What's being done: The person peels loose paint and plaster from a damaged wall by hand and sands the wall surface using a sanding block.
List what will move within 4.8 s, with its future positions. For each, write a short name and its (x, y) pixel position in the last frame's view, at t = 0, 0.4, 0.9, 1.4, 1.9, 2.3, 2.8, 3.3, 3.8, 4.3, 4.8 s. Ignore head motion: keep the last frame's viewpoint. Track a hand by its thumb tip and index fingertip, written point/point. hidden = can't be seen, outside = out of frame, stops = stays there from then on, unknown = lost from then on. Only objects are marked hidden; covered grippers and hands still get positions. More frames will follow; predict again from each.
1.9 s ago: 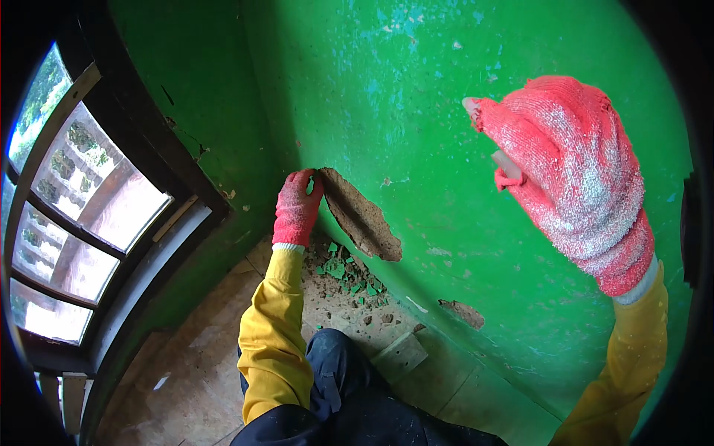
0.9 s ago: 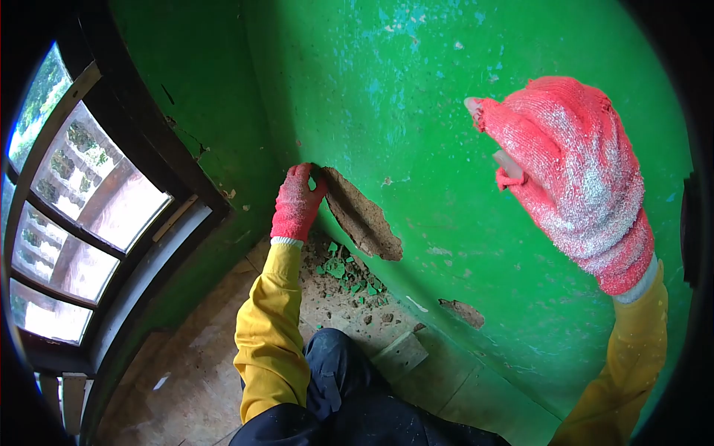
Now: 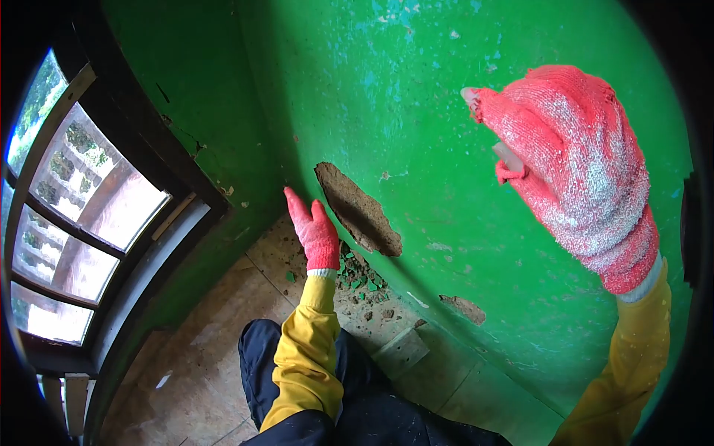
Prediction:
gray-green sanding block: (402, 353) (408, 354) (331, 281) (312, 222) (311, 213) (305, 217) (302, 223) (272, 232) (242, 229) (237, 230) (244, 218)
left hand: (315, 201)/(287, 187) (409, 372)/(406, 334) (326, 264)/(315, 245) (318, 212)/(295, 196) (306, 198)/(282, 186) (311, 205)/(285, 187) (324, 204)/(298, 184) (334, 206)/(295, 181) (329, 202)/(276, 174) (328, 201)/(271, 184) (311, 195)/(255, 180)

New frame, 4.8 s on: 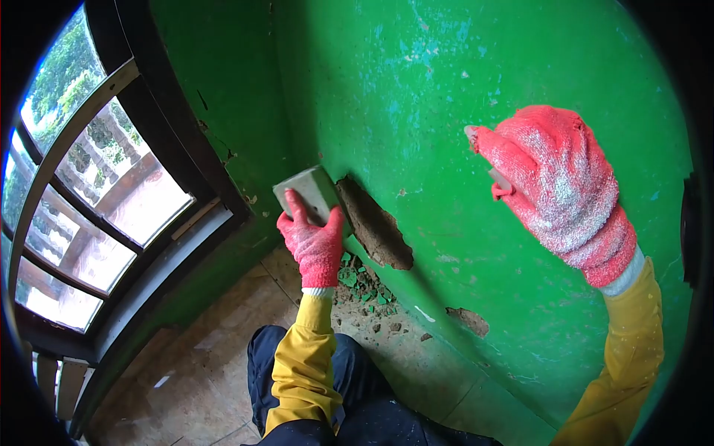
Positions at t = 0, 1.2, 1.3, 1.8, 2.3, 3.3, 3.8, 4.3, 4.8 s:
gray-green sanding block: (312, 203) (329, 203) (336, 213) (333, 217) (339, 229) (350, 226) (336, 211) (374, 258) (366, 261)
left hand: (334, 207)/(283, 190) (347, 213)/(307, 183) (346, 217)/(312, 190) (351, 222)/(303, 203) (360, 236)/(306, 216) (364, 233)/(323, 209) (347, 214)/(314, 190) (394, 261)/(344, 240) (384, 268)/(333, 253)

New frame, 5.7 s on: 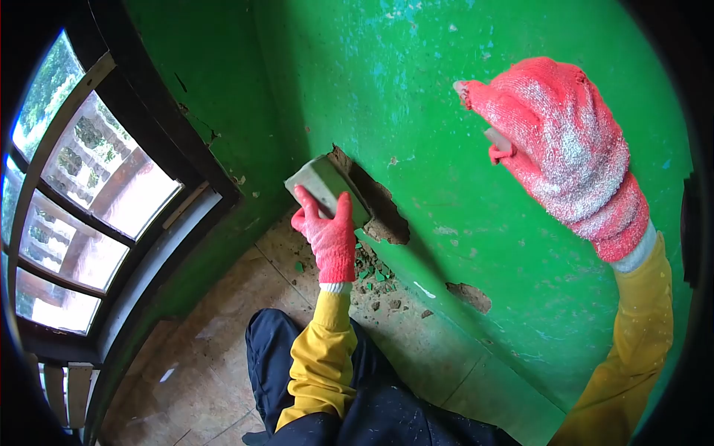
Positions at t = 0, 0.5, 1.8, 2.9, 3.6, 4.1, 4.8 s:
gray-green sanding block: (328, 193) (315, 191) (291, 248) (310, 175) (390, 245) (396, 257) (377, 284)
left hand: (349, 196)/(299, 183) (337, 197)/(293, 174) (267, 242)/(294, 226) (277, 195)/(282, 183) (346, 205)/(344, 169) (348, 186)/(325, 147) (337, 165)/(300, 132)
right hand: (514, 136)/(470, 89) (513, 133)/(469, 86) (626, 239)/(638, 225) (313, 222)/(311, 173) (386, 285)/(377, 256) (400, 291)/(387, 274) (382, 305)/(379, 289)

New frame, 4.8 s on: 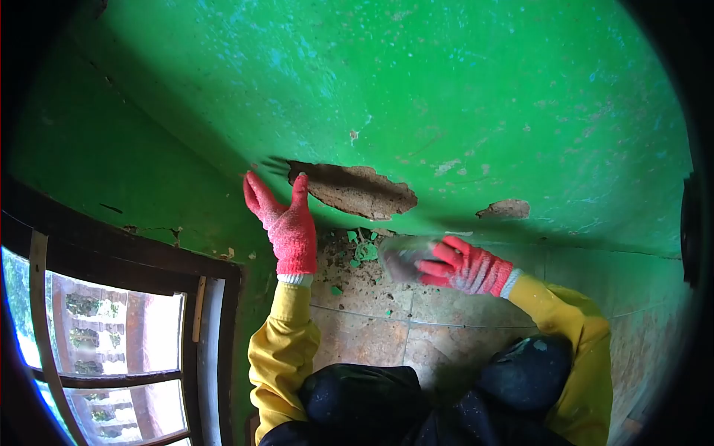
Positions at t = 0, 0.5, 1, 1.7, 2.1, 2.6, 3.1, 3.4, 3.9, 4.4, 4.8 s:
gray-green sanding block: (415, 259) (415, 239) (438, 267) (427, 270) (391, 271) (313, 250) (289, 223) (273, 236) (316, 263) (399, 261) (380, 248)
left hand: (302, 178)/(247, 172) (341, 225)/(334, 215) (399, 224)/(390, 219) (407, 272)/(409, 252) (373, 289)/(363, 251) (306, 283)/(298, 268) (310, 288)/(312, 272) (311, 286)/(313, 269) (293, 258)/(289, 247) (286, 173)/(272, 168) (286, 187)/(275, 171)
right hand: (433, 275)/(420, 262) (435, 270)/(416, 251) (455, 304)/(443, 275) (453, 275)/(446, 272) (420, 282)/(408, 250) (340, 269)/(309, 228) (303, 250)/(298, 203) (296, 262)/(278, 213) (324, 292)/(322, 242) (406, 282)/(415, 242) (394, 279)/(397, 227)

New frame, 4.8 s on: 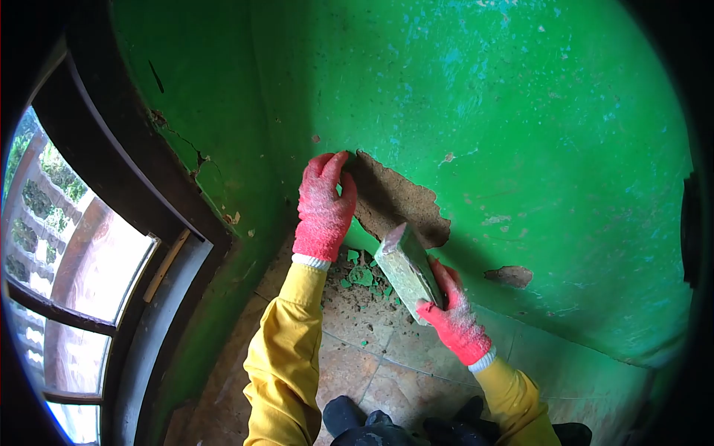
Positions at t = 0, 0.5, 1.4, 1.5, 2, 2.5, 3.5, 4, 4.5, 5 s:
gray-green sanding block: (409, 272) (410, 231) (401, 281) (403, 283) (406, 245) (420, 250) (412, 234) (394, 209) (396, 251) (428, 273)
left hand: (345, 176)/(343, 155) (352, 207)/(354, 170) (387, 234)/(398, 201) (386, 234)/(396, 200) (362, 245)/(350, 216) (369, 257)/(359, 229) (360, 246)/(358, 222) (334, 260)/(317, 234) (327, 209)/(322, 189) (377, 171)/(377, 162)
right hand: (414, 307)/(433, 258) (411, 273)/(436, 217) (404, 322)/(422, 268) (405, 323)/(422, 269) (406, 285)/(426, 230) (417, 292)/(443, 238) (411, 279)/(432, 224) (390, 259)/(416, 203) (396, 281)/(414, 237) (434, 293)/(448, 258)

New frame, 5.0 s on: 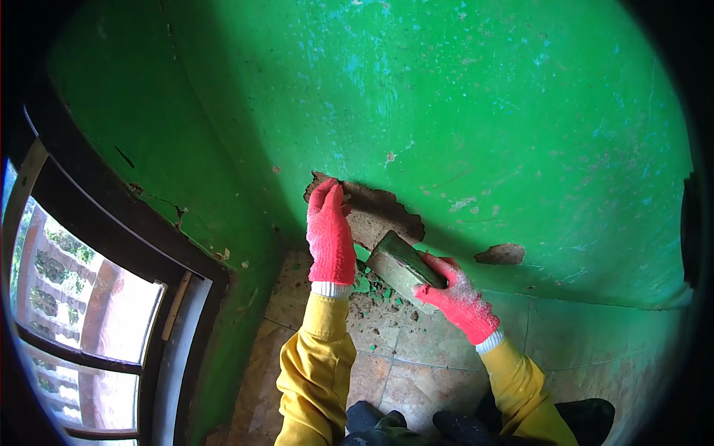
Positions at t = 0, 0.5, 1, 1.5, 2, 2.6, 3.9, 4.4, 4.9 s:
gray-green sanding block: (406, 271) (400, 269) (393, 275) (361, 252) (330, 252) (393, 286) (329, 243) (333, 271) (334, 273)
left hand: (332, 186)/(334, 177) (331, 182)/(334, 178) (337, 181)/(338, 181) (296, 222)/(294, 216) (276, 222)/(269, 217) (315, 184)/(306, 178) (266, 261)/(255, 250) (290, 240)/(287, 228) (279, 229)/(278, 225)
right hand: (415, 289)/(425, 252) (407, 290)/(416, 254) (399, 298)/(409, 259) (371, 283)/(386, 233) (337, 275)/(352, 236) (401, 306)/(410, 274) (328, 262)/(347, 227) (340, 286)/(354, 253) (345, 299)/(353, 268)

